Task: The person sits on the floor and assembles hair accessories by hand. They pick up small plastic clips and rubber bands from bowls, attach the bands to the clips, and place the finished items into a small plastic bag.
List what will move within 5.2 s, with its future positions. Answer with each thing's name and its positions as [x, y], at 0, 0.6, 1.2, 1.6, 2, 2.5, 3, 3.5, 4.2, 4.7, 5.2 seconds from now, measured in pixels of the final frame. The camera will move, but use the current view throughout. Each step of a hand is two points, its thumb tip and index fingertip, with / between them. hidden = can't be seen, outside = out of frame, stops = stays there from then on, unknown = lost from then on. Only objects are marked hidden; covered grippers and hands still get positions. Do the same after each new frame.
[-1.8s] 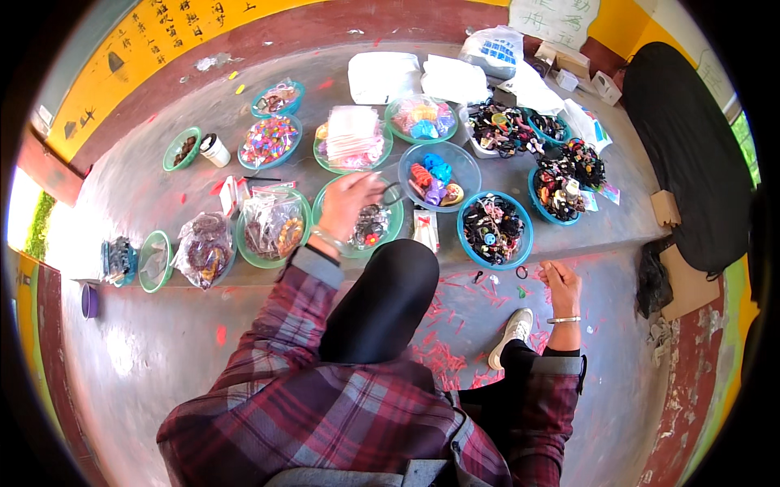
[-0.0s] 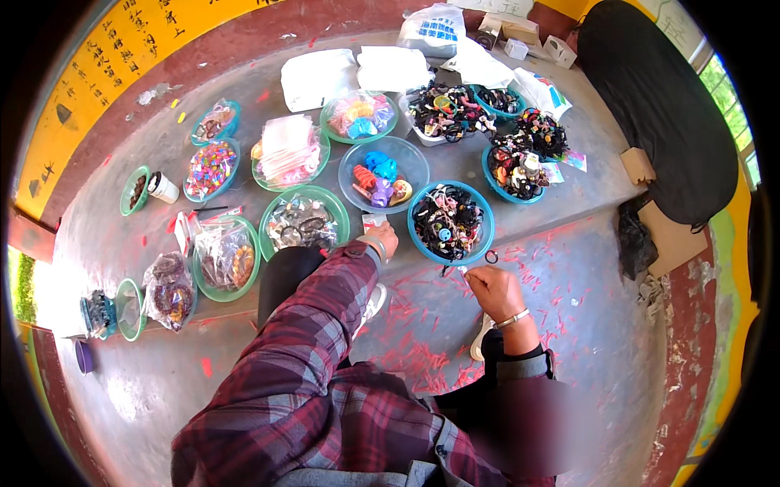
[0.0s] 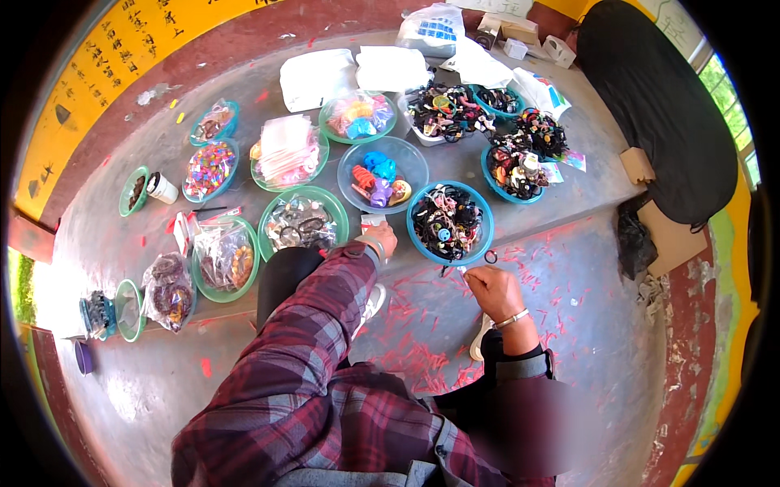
small clear plastic bag with red strip: [374, 226] [448, 239] [474, 252] [476, 250] [473, 261] [471, 271] [470, 264] [468, 258] [461, 243] [466, 249] [464, 253]
small clear plastic bag with red strip: hidden [442, 248] [468, 262] [470, 262] [463, 277] [461, 285] [459, 277] [459, 274] [449, 258] [455, 265] [455, 269]
left hand: [388, 247]/[387, 243] [434, 237]/[432, 238] [449, 275]/[456, 262] [452, 258]/[450, 256] [451, 259]/[449, 256] [454, 256]/[454, 254] [456, 257]/[459, 255] [457, 270]/[459, 257] [445, 247]/[444, 235] [455, 258]/[461, 243] [458, 261]/[461, 260]
right hand: [472, 277]/[472, 276] [462, 261]/[466, 243] [470, 254]/[469, 249] [474, 254]/[475, 245] [481, 263]/[478, 245] [478, 273]/[472, 255] [473, 270]/[470, 255] [477, 263]/[473, 248] [481, 266]/[510, 219] [486, 249]/[484, 249] [483, 252]/[479, 257]

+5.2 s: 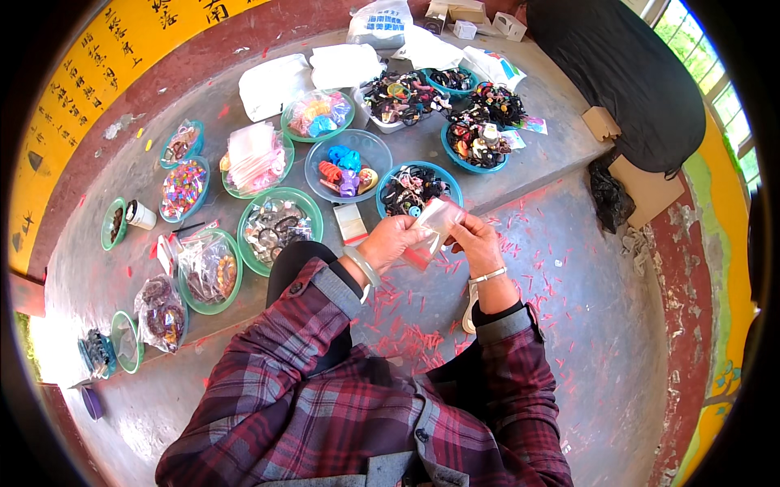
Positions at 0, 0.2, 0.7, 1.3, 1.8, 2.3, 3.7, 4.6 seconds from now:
small clear plastic bag with red strip: [435, 225] [436, 228] [434, 229] [436, 232] [447, 236] [476, 223] [432, 213] [435, 214]
small clear plastic bag with red strip: [427, 240] [427, 241] [426, 241] [429, 246] [435, 251] [410, 233] [341, 232] [341, 232]
left hand: [429, 232]/[432, 231] [431, 235]/[433, 233] [426, 235]/[430, 230] [432, 239]/[434, 233] [437, 251]/[446, 238] [408, 239]/[413, 230] [421, 213]/[423, 213] [432, 219]/[434, 219]
right hand: [451, 220]/[448, 226] [456, 219]/[455, 227] [459, 222]/[456, 228] [452, 224]/[453, 224] [472, 213]/[472, 218] [502, 207]/[500, 210] [459, 218]/[456, 221] [451, 224]/[447, 225]

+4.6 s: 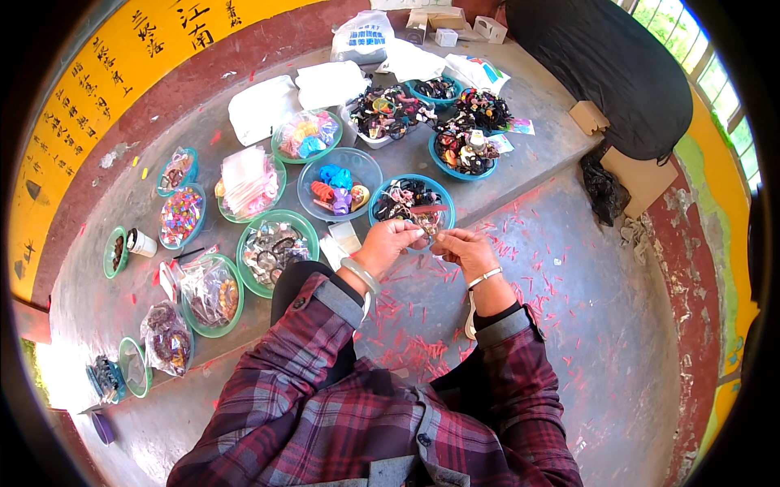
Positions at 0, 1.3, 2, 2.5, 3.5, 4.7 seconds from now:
small clear plastic bag with red strip: [425, 226] [425, 225] [424, 223] [424, 219] [423, 233] [426, 245]
right hand: [441, 235]/[438, 236] [429, 245]/[432, 242] [437, 239]/[437, 237] [430, 246]/[438, 238] [440, 237]/[438, 235] [437, 245]/[423, 251]

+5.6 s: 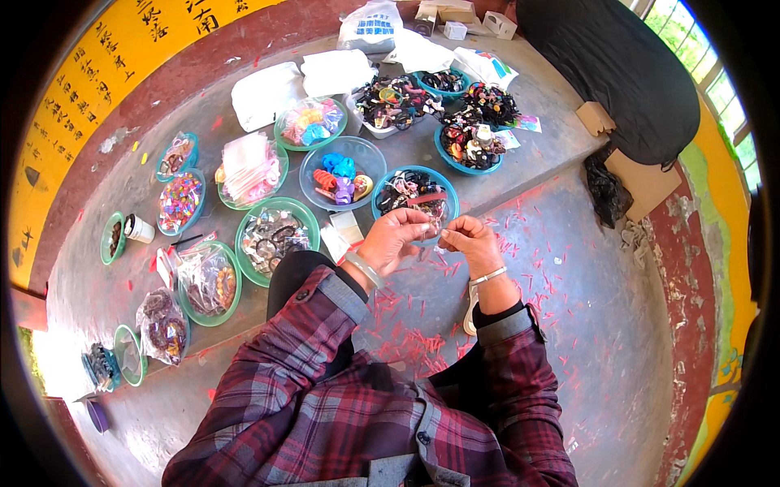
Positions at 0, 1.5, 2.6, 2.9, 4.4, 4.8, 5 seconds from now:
small clear plastic bag with red strip: [429, 219] [431, 231] [392, 230] [386, 224] [384, 191] stops
left hand: [426, 224]/[426, 219] [430, 237]/[436, 234] [402, 226]/[401, 224] [392, 219]/[395, 220] [373, 186]/[382, 186] stops
right hand: [445, 231]/[447, 231] [441, 241]/[441, 235] [414, 255]/[398, 217] [412, 251]/[394, 213] [433, 198]/[430, 197] [437, 206]/[436, 205] [441, 205]/[441, 203]

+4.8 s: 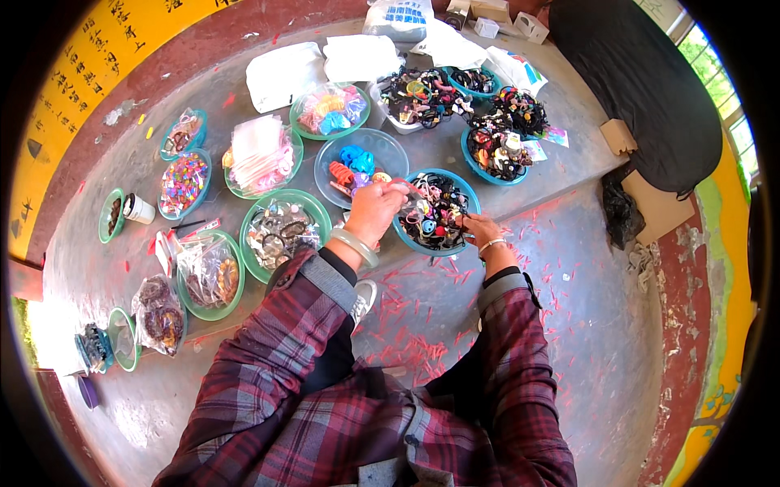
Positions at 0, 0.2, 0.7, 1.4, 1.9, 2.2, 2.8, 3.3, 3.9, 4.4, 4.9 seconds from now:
small clear plastic bag with red strip: [412, 200] [413, 201] [411, 202] [437, 219] [447, 236] [450, 234] [455, 237] stops
black hair tie with bead: [458, 223] [460, 212] [463, 199] [466, 227] [467, 232] [462, 233] [463, 236] [458, 240] stops
left hand: [400, 192]/[408, 193] [402, 192]/[411, 193] [404, 196]/[414, 196] [429, 213]/[430, 218] [440, 230]/[437, 231] [442, 230]/[446, 228] [450, 235]/[443, 246] [456, 235]/[460, 246] [452, 234]/[460, 242] [454, 228]/[466, 233] [453, 220]/[465, 226]
right hand: [459, 215]/[457, 214] [462, 214]/[462, 211] [479, 193]/[467, 187] [461, 234]/[462, 220] [461, 236]/[462, 222] [460, 238]/[460, 223] [466, 244]/[467, 220] [468, 244]/[466, 220] [469, 237]/[469, 230] [475, 236]/[473, 222] [464, 251]/[463, 228]

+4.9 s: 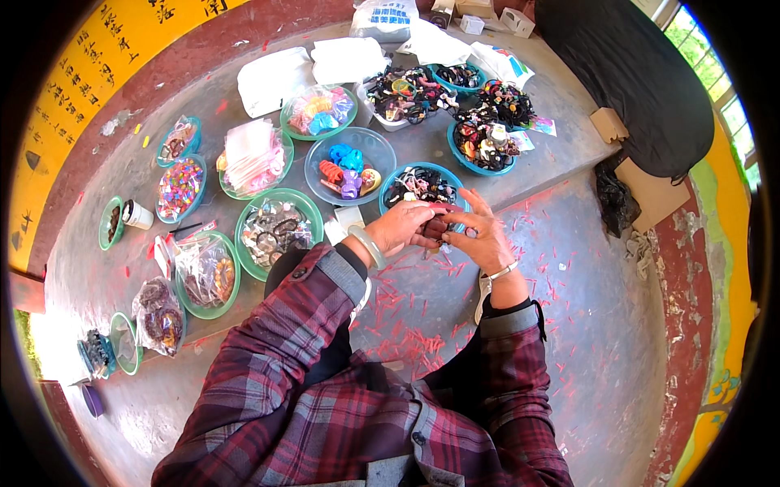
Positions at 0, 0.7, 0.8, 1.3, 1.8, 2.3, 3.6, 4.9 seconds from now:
small clear plastic bag with red strip: [439, 225] [438, 227] [438, 227] [450, 217] [451, 215] [467, 213] [443, 219] [441, 224]
black hair tie with bead: [436, 229] [437, 233] [437, 234] [445, 227] [449, 220] [462, 213] [440, 228] [440, 227]
left hand: [434, 207]/[448, 213] [437, 212]/[450, 216] [439, 217]/[452, 217] [439, 217]/[453, 212] [440, 209]/[442, 212] [444, 224]/[446, 225] [437, 204]/[446, 202] [440, 215]/[448, 213]
right hand: [448, 238]/[446, 215] [447, 234]/[446, 224] [448, 233]/[448, 224] [450, 215]/[452, 211] [465, 208]/[457, 204] [486, 203]/[476, 202] [454, 212]/[445, 209] [451, 216]/[451, 210]

